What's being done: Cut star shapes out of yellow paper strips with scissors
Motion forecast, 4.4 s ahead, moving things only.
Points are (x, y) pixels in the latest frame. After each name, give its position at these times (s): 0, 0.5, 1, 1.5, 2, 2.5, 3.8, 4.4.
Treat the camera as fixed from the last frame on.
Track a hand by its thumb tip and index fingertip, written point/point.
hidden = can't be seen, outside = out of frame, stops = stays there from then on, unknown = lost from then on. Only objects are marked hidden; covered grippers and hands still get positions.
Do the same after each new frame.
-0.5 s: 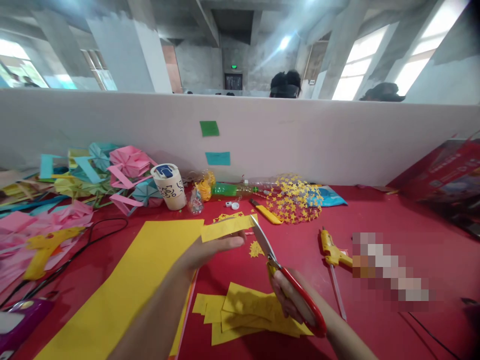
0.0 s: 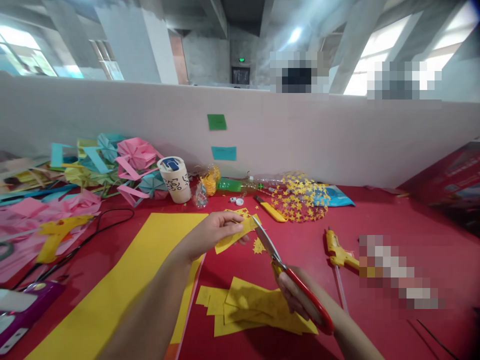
narrow yellow paper strip: (235, 234) (244, 252) (250, 254) (249, 254) (242, 251) (239, 231) (230, 226) (227, 204)
left hand: (243, 225)/(249, 227) (253, 226)/(240, 237) (255, 225)/(238, 237) (255, 225)/(240, 238) (248, 218)/(244, 235) (262, 230)/(261, 250) (249, 220)/(252, 241) (248, 217)/(249, 228)
right hand: (277, 271)/(286, 291) (274, 273)/(280, 295) (272, 275)/(277, 297) (273, 275)/(278, 298) (276, 274)/(281, 300) unknown

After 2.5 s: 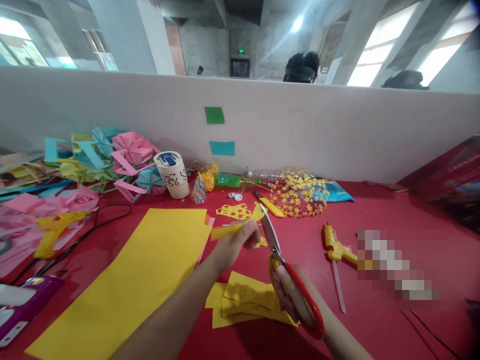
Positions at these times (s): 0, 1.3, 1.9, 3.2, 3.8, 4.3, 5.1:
narrow yellow paper strip: (236, 226) (227, 222) (224, 199) (223, 194) (219, 205) stops
left hand: (260, 225)/(259, 245) (247, 216)/(249, 236) (245, 212)/(246, 223) (239, 215)/(238, 224) (244, 215)/(244, 231) (244, 221)/(237, 237) (239, 225)/(229, 240)

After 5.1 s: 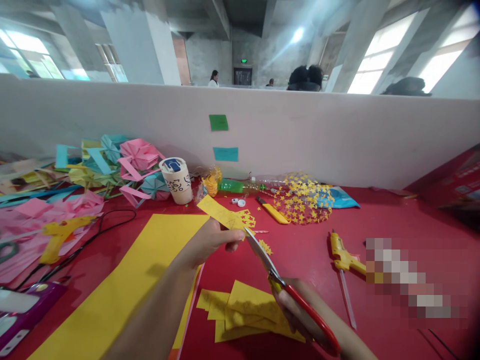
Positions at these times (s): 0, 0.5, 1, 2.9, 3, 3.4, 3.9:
narrow yellow paper strip: (222, 214) (227, 228) (226, 228) (258, 198) stops
left hand: (244, 233)/(233, 248) (255, 226)/(248, 245) (248, 229)/(246, 246) (248, 222)/(245, 233) stops

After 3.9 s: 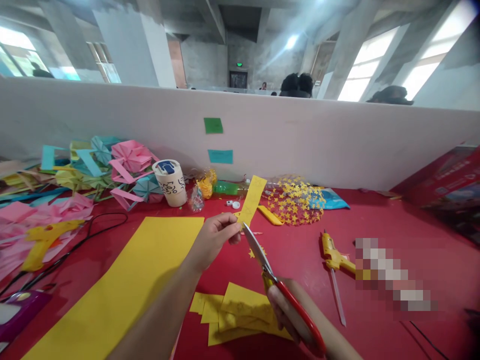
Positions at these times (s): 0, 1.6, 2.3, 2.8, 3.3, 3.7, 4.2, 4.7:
narrow yellow paper strip: (251, 201) (241, 201) (250, 200) (267, 208) (272, 228) (272, 234) (270, 236) (270, 241)

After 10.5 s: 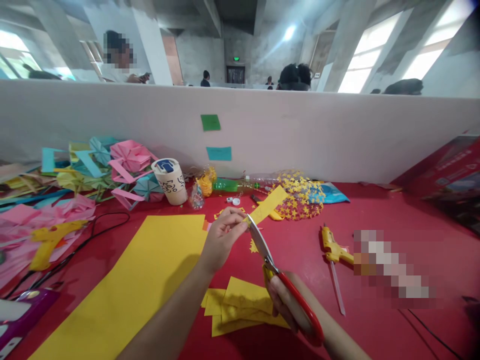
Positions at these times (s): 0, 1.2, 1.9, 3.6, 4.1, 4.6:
narrow yellow paper strip: (266, 206) (241, 214) (250, 239) (266, 240) (267, 245) (269, 244)
left hand: (246, 222)/(247, 233) (240, 220)/(242, 228) (239, 223)/(238, 232) (242, 224)/(239, 239) stops

